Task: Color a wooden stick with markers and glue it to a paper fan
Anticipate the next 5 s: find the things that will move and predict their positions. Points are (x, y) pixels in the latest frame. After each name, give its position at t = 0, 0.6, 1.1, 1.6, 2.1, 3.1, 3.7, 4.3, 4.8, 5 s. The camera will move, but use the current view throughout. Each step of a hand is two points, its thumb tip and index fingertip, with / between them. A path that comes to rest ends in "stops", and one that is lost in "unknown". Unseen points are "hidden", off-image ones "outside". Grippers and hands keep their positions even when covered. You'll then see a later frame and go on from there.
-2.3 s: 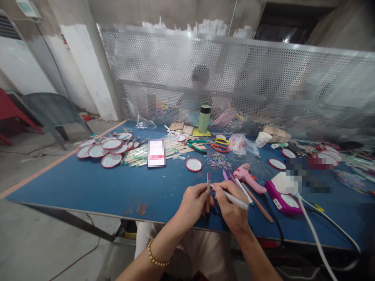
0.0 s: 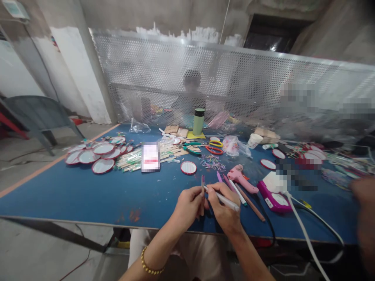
light gray marker: (224, 200) (249, 197) (218, 187) (217, 184) stops
pink marker: (227, 183) (227, 183) (227, 183) (227, 183) (227, 182) (233, 198) (224, 201) (237, 194) (234, 201) (234, 201)
left hand: (208, 191)/(206, 203) (208, 191)/(207, 191) (208, 193)/(204, 196) stops
right hand: (210, 186)/(206, 191) (232, 181)/(229, 180) (216, 182)/(211, 181) (240, 181)/(230, 172) (231, 185)/(231, 189) (237, 200)/(229, 195) (214, 197)/(209, 196) (236, 193)/(229, 188) (244, 193)/(239, 191) (242, 195)/(236, 187)

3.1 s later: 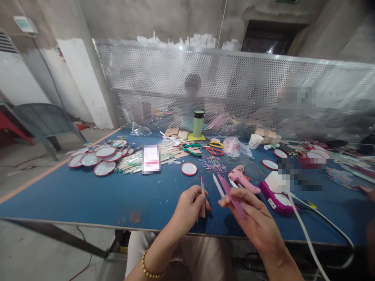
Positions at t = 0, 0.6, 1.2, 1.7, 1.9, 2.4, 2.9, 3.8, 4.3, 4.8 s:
pink marker: (233, 197) (223, 201) (238, 195) (235, 202) (235, 202) (235, 202) hidden hidden hidden hidden
white marker with teal end: (234, 185) (234, 185) (235, 188) (236, 189) (235, 189) (238, 200) (241, 197) (226, 204) stops
left hand: (208, 193)/(207, 196) (210, 191)/(206, 198) (209, 193)/(207, 198) (208, 194)/(207, 198) (208, 193)/(207, 198) (208, 194)/(207, 198) (210, 193)/(207, 198) (210, 196)/(208, 208) stops
right hand: (238, 200)/(230, 196) (215, 198)/(209, 197) (237, 193)/(230, 189) (246, 194)/(241, 193) (244, 196)/(238, 189) (244, 199)/(235, 197) (232, 186)/(233, 189) (213, 193)/(210, 196) stops

